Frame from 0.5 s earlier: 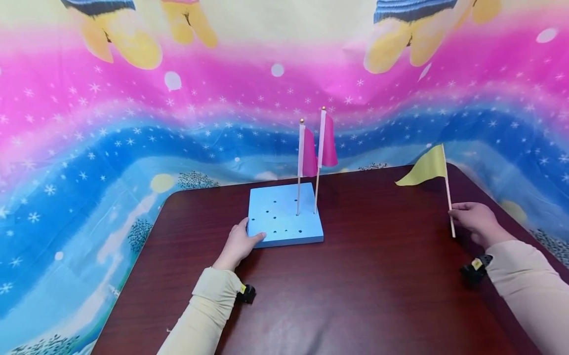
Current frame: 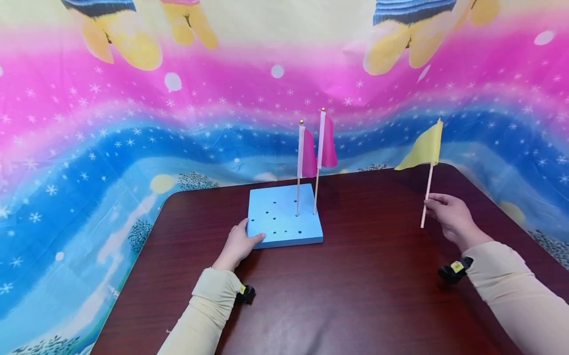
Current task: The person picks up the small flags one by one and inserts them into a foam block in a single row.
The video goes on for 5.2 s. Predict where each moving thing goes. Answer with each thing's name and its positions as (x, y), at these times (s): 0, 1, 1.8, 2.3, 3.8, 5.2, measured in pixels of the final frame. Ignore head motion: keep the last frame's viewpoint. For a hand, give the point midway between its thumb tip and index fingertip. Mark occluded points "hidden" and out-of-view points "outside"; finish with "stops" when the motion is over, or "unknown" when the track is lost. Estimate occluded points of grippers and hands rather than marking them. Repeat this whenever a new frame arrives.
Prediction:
yellow flag on wooden stick: (430, 161) (382, 148) (351, 138) (327, 139) (282, 145) (275, 157)
right hand: (429, 199) (382, 191) (348, 190) (333, 189) (286, 196) (273, 198)

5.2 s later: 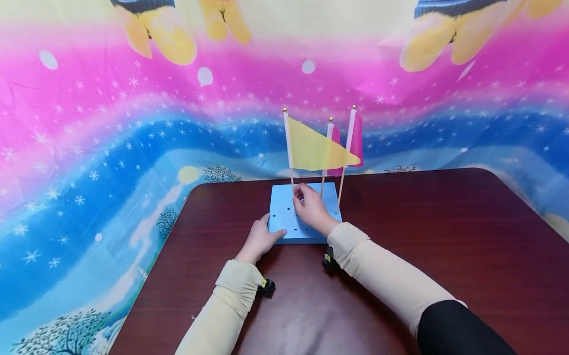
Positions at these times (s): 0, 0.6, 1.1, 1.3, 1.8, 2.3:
right hand: (296, 196) (296, 202) (298, 200) (299, 202) (306, 205) unknown

